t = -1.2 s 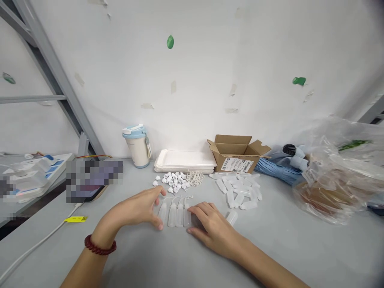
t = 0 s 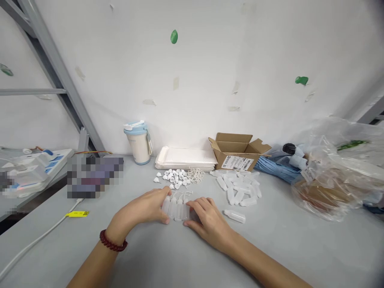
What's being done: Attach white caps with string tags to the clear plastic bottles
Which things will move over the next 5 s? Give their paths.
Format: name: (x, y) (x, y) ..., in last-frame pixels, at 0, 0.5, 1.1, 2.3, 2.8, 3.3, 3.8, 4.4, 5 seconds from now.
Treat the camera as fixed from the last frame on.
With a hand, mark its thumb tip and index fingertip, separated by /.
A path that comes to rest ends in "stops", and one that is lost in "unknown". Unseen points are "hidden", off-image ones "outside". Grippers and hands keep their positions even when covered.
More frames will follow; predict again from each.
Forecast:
clear plastic bottle: (235, 216) (235, 216) (235, 216) (217, 195) (215, 197) stops
white cap with string tag: hidden hidden hidden hidden hidden hidden hidden (186, 168) (200, 178)
left hand: (168, 220)/(171, 197) (178, 225)/(180, 187) (186, 192)/(184, 187) (186, 180)/(197, 177) (180, 180)/(194, 175) (181, 181)/(195, 175) (181, 182)/(194, 168) (179, 175)/(191, 168) (188, 184)/(203, 181)
right hand: (186, 223)/(185, 208) (186, 226)/(187, 202) (226, 219)/(224, 199) (211, 193)/(210, 189) (209, 197)/(207, 192) (207, 198)/(205, 194) (206, 198)/(209, 200) (206, 198)/(207, 197) (206, 198)/(206, 194)

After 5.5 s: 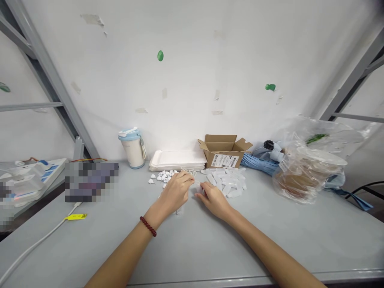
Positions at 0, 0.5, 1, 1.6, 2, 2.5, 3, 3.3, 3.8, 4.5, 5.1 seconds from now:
clear plastic bottle: (199, 189) (198, 189) (197, 190) (197, 190) (199, 190) (199, 191) (200, 190) (201, 188) (200, 186) (196, 194) (188, 202)
white cap with string tag: (193, 181) (195, 183) (196, 185) (196, 186) (198, 186) (198, 187) (199, 187) (200, 182) (201, 177) (194, 186) (190, 192)
left hand: (185, 186)/(196, 186) (185, 185)/(195, 187) (186, 187)/(197, 188) (186, 188)/(198, 188) (188, 189)/(198, 191) (188, 187)/(199, 186) (190, 190)/(199, 191) (189, 183)/(197, 180) (201, 194)/(205, 180) (197, 202)/(200, 184) (189, 216)/(192, 197)
right hand: (198, 194)/(199, 192) (198, 194)/(196, 182) (198, 194)/(195, 187) (198, 194)/(196, 181) (199, 193)/(197, 184) (199, 192)/(197, 185) (200, 191)/(199, 186) (199, 186)/(199, 182) (202, 182)/(196, 182) (198, 185)/(193, 195) (193, 203)/(190, 202)

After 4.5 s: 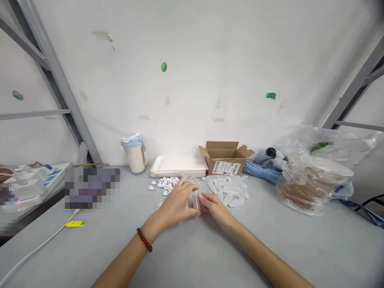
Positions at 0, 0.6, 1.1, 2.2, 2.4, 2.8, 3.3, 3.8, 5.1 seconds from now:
clear plastic bottle: (196, 202) (188, 211) (186, 214) stops
clear plastic bottle: hidden hidden hidden hidden hidden (212, 190) (209, 190) (208, 189) (200, 201)
white cap with string tag: (195, 194) (191, 199) (187, 204) (187, 203) (187, 203) (187, 203) (187, 203) (187, 203) hidden
white cap with string tag: hidden hidden hidden hidden hidden hidden (180, 181) (172, 177) (199, 197)
left hand: (197, 211)/(200, 192) (189, 226)/(192, 205) (178, 199)/(174, 192) (178, 182)/(183, 183) (177, 183)/(184, 179) (180, 183)/(187, 180) (177, 184)/(185, 178) (174, 179)/(175, 175) (197, 197)/(201, 201)
right hand: (198, 193)/(193, 203) (193, 212)/(190, 211) (186, 223)/(187, 205) (190, 220)/(192, 199) (205, 191)/(206, 187) (213, 193)/(209, 188) (212, 194)/(206, 194) (208, 194)/(203, 187) (196, 205)/(200, 209)

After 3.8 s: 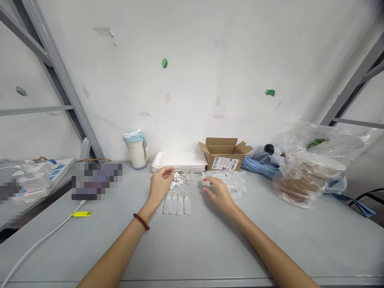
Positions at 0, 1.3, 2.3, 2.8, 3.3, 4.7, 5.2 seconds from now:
clear plastic bottle: (207, 184) (199, 195) (199, 193) (200, 194) (193, 203) stops
white cap with string tag: (172, 172) (198, 191) (200, 189) (197, 192) (194, 195) hidden hidden
left hand: (175, 173)/(175, 170) (196, 191)/(200, 194) (195, 190)/(197, 188) (202, 205)/(206, 189) (195, 210)/(198, 200) (193, 213)/(199, 199) (195, 215)/(200, 199)
right hand: (207, 188)/(203, 182) (195, 198)/(199, 202) (200, 190)/(205, 197) (200, 190)/(204, 199) (198, 197)/(197, 202) (205, 190)/(199, 192) (208, 186)/(204, 184)

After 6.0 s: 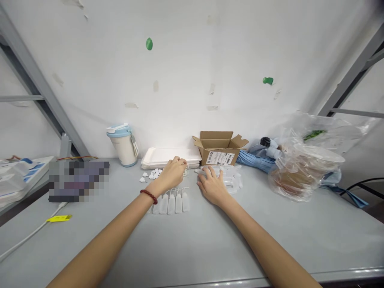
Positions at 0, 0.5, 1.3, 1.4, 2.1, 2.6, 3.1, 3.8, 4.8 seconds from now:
clear plastic bottle: hidden (199, 177) (199, 175) (200, 177) (194, 183) (193, 184) (192, 187) (195, 184) (192, 199)
white cap with string tag: (185, 166) (173, 165) (180, 172) (183, 173) (189, 180) (190, 181) (190, 182) (196, 178) (193, 190)
left hand: (179, 171)/(189, 171) (167, 172)/(179, 165) (180, 171)/(182, 168) (182, 173)/(183, 169) (191, 177)/(191, 179) (194, 182)/(195, 180) (193, 181)/(188, 185) (195, 194)/(199, 180) (194, 210)/(195, 196)
right hand: (199, 182)/(199, 178) (198, 182)/(198, 181) (203, 180)/(195, 174) (201, 179)/(196, 172) (195, 185)/(193, 179) (194, 187)/(191, 179) (191, 190)/(189, 182) (193, 183)/(195, 180) (199, 191)/(195, 194)

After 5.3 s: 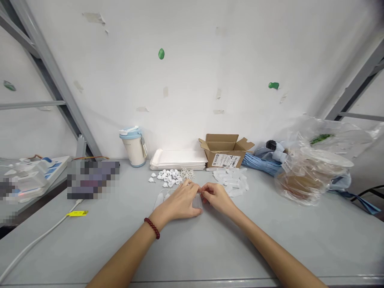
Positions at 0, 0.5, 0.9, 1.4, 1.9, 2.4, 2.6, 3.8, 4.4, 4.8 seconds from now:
clear plastic bottle: hidden hidden (220, 188) (217, 189) (212, 187) (209, 187) (209, 186) (207, 186) (206, 186) (210, 185)
white cap with string tag: hidden hidden hidden hidden hidden hidden hidden hidden (180, 170) (187, 174)
left hand: (200, 210)/(200, 199) (199, 186)/(197, 183) (182, 179)/(189, 178) (197, 181)/(194, 178) (190, 173)/(190, 167) (183, 167)/(190, 167) (182, 167)/(187, 167) (180, 177)/(189, 171) (178, 173)/(186, 162) (189, 176)/(196, 165)
right hand: (206, 194)/(202, 196) (215, 178)/(211, 178) (232, 185)/(221, 183) (225, 187)/(214, 186) (220, 189)/(212, 184) (218, 189)/(211, 184) (216, 188)/(210, 184) (213, 190)/(209, 185) stops

